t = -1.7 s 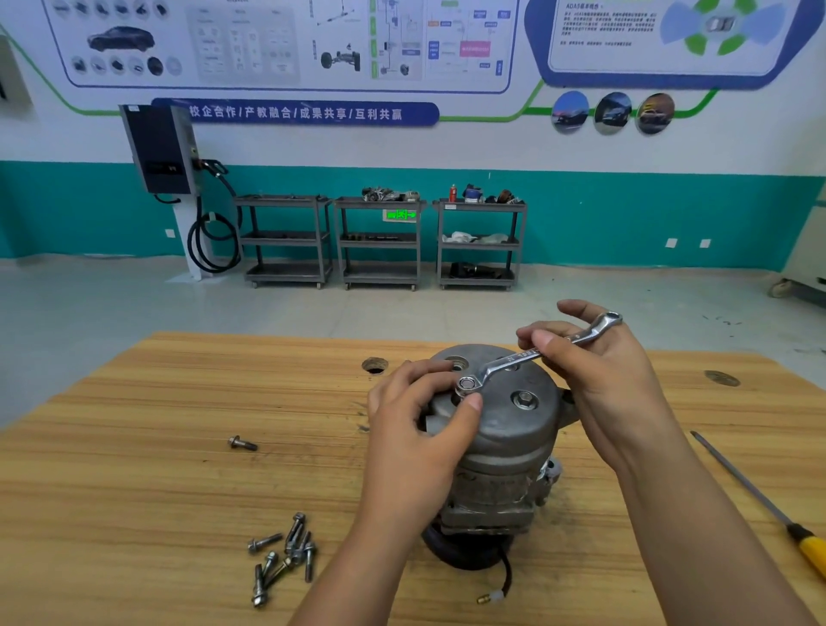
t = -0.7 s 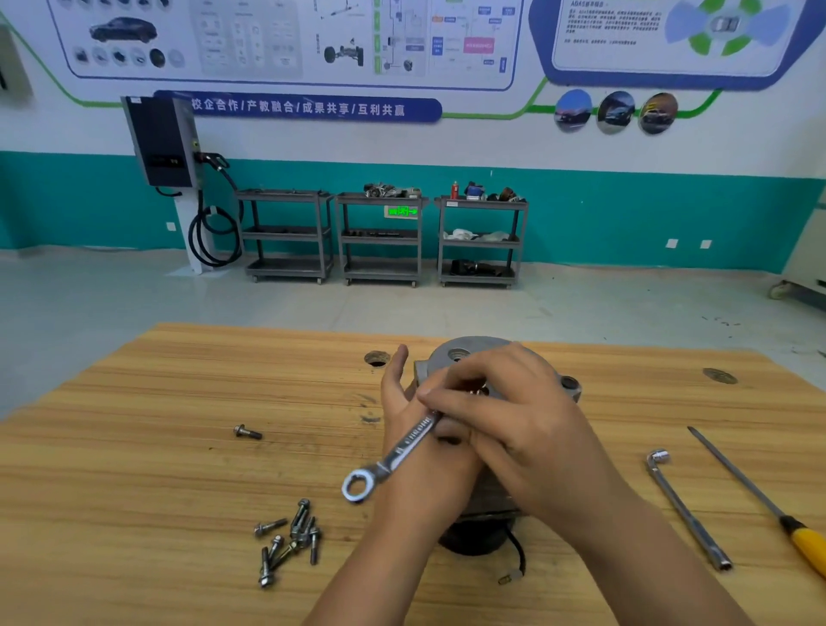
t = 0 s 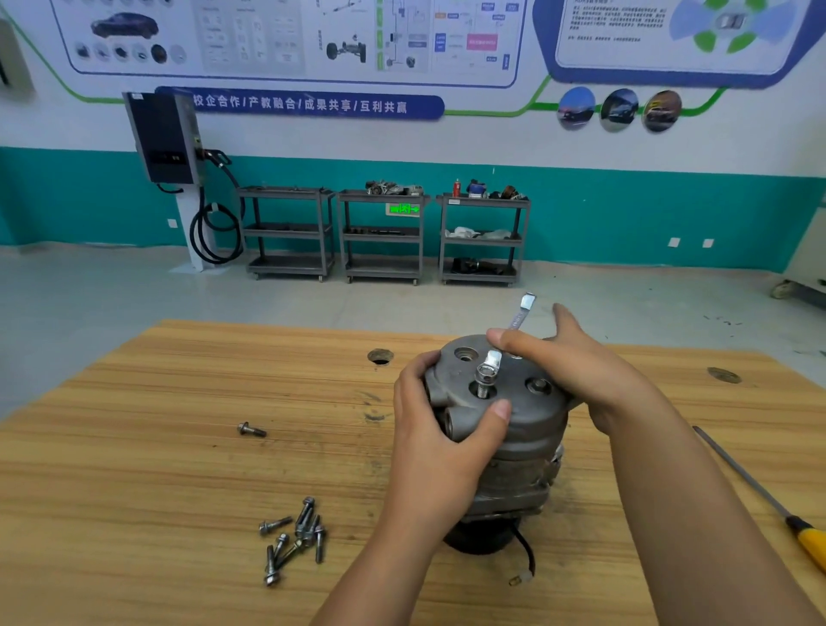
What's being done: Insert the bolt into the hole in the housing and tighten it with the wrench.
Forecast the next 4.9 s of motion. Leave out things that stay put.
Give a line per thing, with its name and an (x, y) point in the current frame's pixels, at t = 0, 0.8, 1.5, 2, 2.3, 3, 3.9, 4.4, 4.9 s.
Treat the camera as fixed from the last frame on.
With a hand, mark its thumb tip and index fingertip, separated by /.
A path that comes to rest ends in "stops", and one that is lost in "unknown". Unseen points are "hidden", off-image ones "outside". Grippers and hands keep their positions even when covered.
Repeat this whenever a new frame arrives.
silver offset ring wrench: (508, 334) (558, 357) (431, 433) (522, 344) (559, 377) (408, 438) (563, 399) (491, 433) (402, 355)
left hand: (512, 406)/(454, 349) (505, 409)/(448, 352) (480, 401)/(462, 367) (515, 410)/(456, 350) (511, 409)/(452, 351) (474, 435)/(468, 419) (513, 415)/(452, 352) (510, 412)/(447, 351) (500, 416)/(452, 355)
right hand: (482, 330)/(545, 300) (559, 351)/(577, 346) (443, 409)/(426, 391) (491, 331)/(542, 293) (574, 367)/(570, 368) (420, 432)/(412, 413) (583, 437)/(564, 399) (439, 553)/(417, 495) (415, 345)/(401, 328)

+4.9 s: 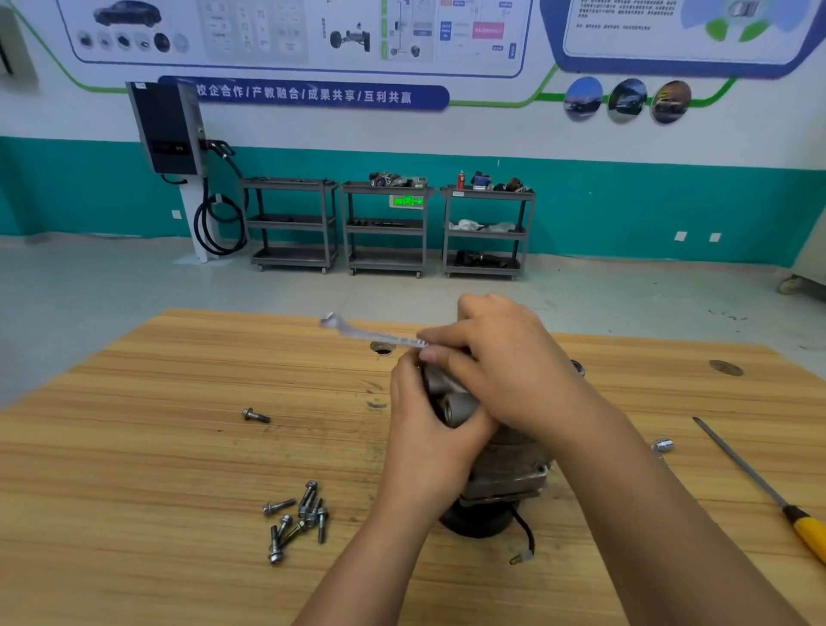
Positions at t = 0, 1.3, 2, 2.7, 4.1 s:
silver offset ring wrench: (404, 341) (393, 397) (558, 379) (390, 378) (403, 345)
left hand: (500, 401)/(454, 342) (484, 409)/(478, 385) (513, 396)/(455, 339) (490, 405)/(473, 361) (508, 401)/(458, 351)
right hand: (416, 331)/(404, 315) (401, 382)/(388, 377) (564, 392)/(549, 382) (406, 365)/(402, 357) (428, 328)/(418, 325)

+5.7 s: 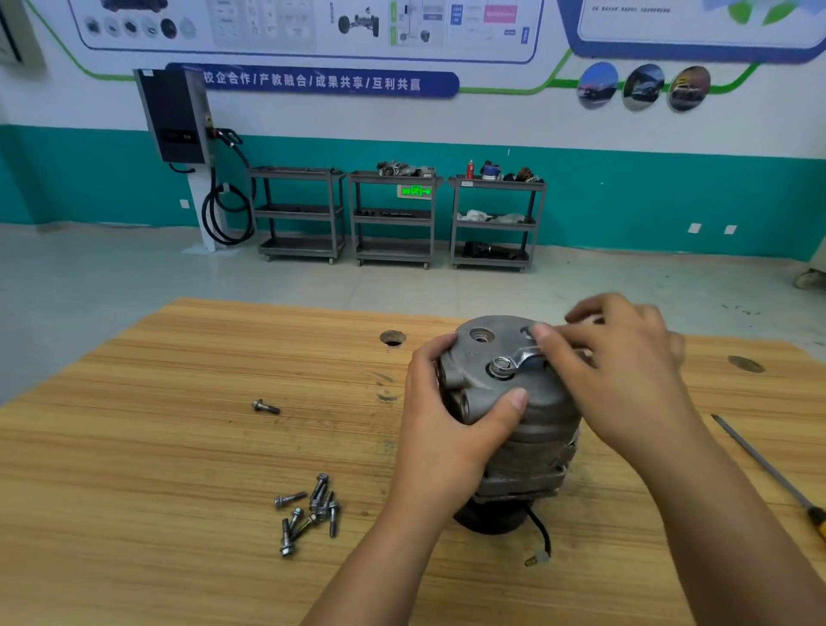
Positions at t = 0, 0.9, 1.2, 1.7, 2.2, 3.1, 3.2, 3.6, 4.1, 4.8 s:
silver offset ring wrench: (536, 351) (405, 362) (473, 310) (574, 389) (475, 426) (570, 392) (562, 416) (431, 409) (529, 360) (518, 465)
left hand: (534, 401)/(473, 333) (512, 385)/(489, 372) (537, 402)/(476, 335) (539, 399)/(478, 335) (515, 390)/(467, 339) (534, 404)/(472, 336) stops
right hand: (529, 321)/(533, 327) (411, 349)/(403, 335) (458, 297)/(474, 292) (565, 419)/(588, 377) (471, 468)/(456, 430) (561, 399)/(533, 372) (558, 423)/(511, 394) (449, 379)/(434, 365) (509, 314)/(518, 317) (534, 416)/(489, 423)

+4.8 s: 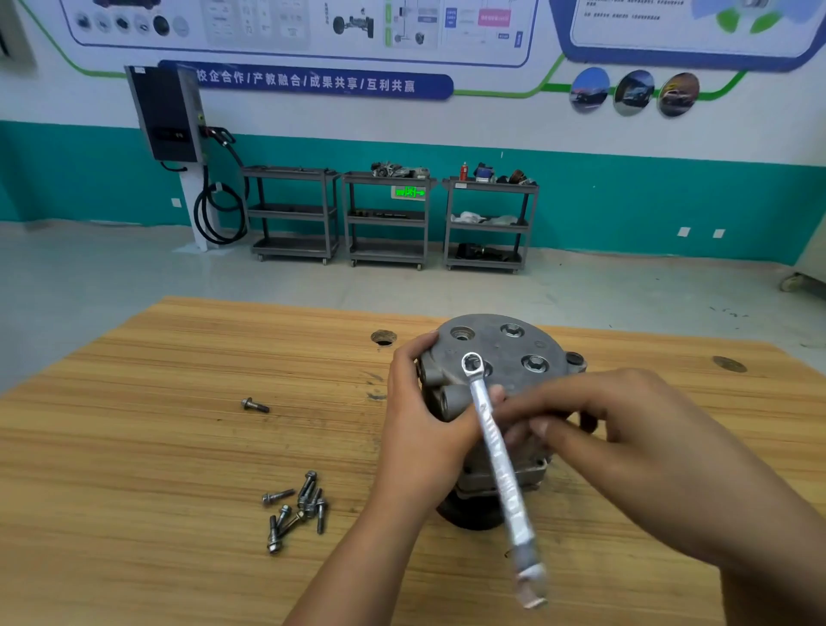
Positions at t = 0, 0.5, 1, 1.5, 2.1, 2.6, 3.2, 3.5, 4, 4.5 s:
silver offset ring wrench: (499, 458) outside outside outside outside (552, 549) (577, 300) (568, 319) (538, 332) (581, 374)
left hand: (511, 400)/(456, 332) (480, 383)/(441, 331) (489, 389)/(446, 337) (477, 384)/(440, 336) (483, 385)/(445, 337) (487, 392)/(448, 335) (489, 399)/(447, 331) (487, 397)/(449, 332) (492, 400)/(453, 333) (509, 404)/(454, 337)
right hand: (516, 411)/(472, 417) outside/(373, 576) outside (431, 607)/(433, 550) outside/(463, 586) (566, 582)/(573, 577) (618, 289)/(609, 308) (590, 311)/(580, 308) (546, 316)/(541, 310) (600, 370)/(599, 367)

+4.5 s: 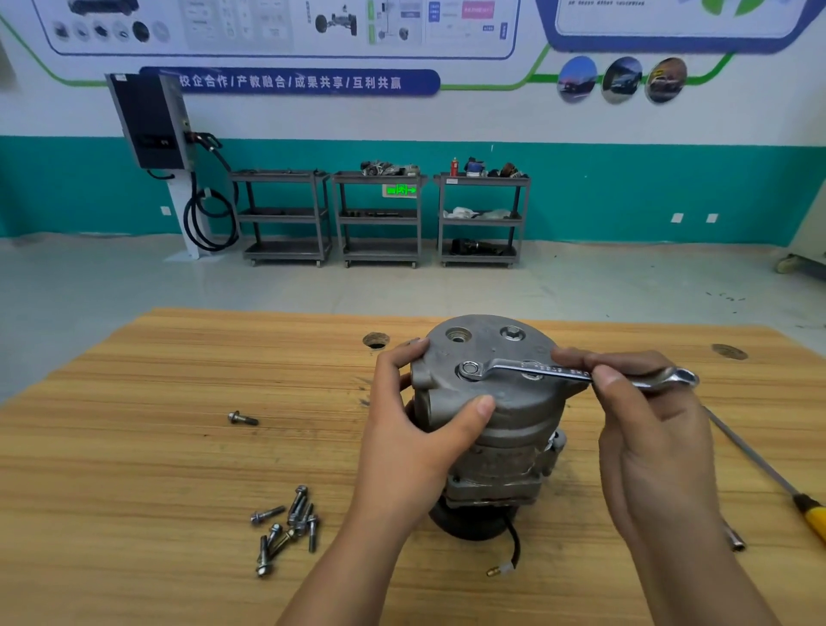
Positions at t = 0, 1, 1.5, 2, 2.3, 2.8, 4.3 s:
silver offset ring wrench: (574, 374) (577, 387) (639, 316) (559, 348) (551, 353) (554, 363) (601, 316)
silver hex flange bolt: (470, 369) (472, 381) (530, 385) stops
silver hex flange bolt: (243, 419) (243, 419) (243, 419) (243, 419) (251, 423) (263, 428) (467, 357)
left hand: (499, 411)/(439, 341) (528, 420)/(422, 330) (554, 457)/(448, 364) (354, 410)/(339, 381) (248, 419)/(241, 385) (261, 427)/(248, 425) (473, 363)/(476, 343)
right hand: (594, 369)/(592, 367) (603, 377)/(606, 378) (661, 299)/(652, 303) (526, 365)/(509, 366) (522, 372)/(503, 373) (520, 380)/(500, 377) (602, 304)/(622, 266)

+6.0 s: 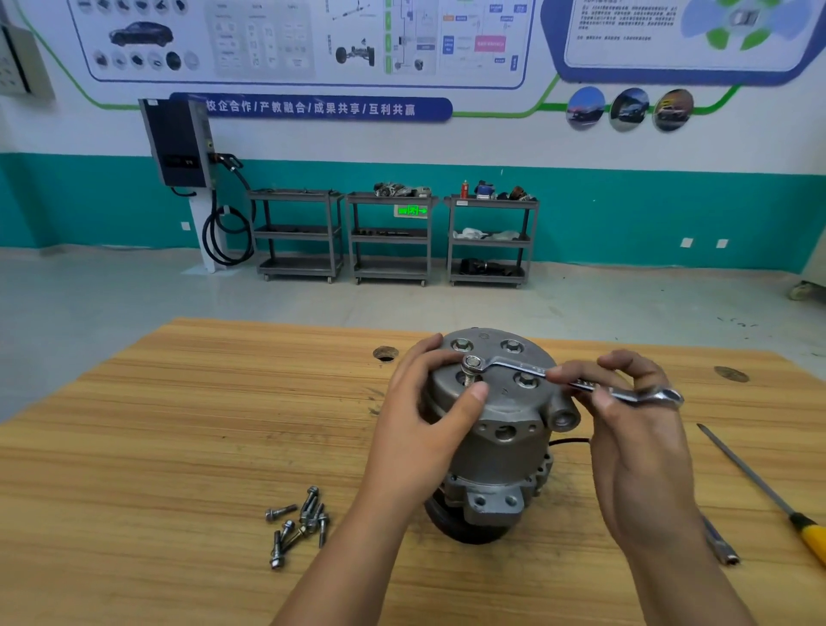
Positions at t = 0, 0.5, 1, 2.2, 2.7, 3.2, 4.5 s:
silver offset ring wrench: (568, 379) (493, 423) (381, 354) (537, 420) (373, 421) (485, 325) hidden
left hand: (487, 385)/(474, 355) (502, 410)/(474, 356) (517, 418)/(443, 335) (523, 407)/(443, 333) unknown
right hand: (591, 391)/(594, 355) (497, 456)/(465, 417) (386, 346)/(378, 323) (623, 477)/(599, 483) (357, 413)/(351, 397) (458, 319)/(479, 282) unknown

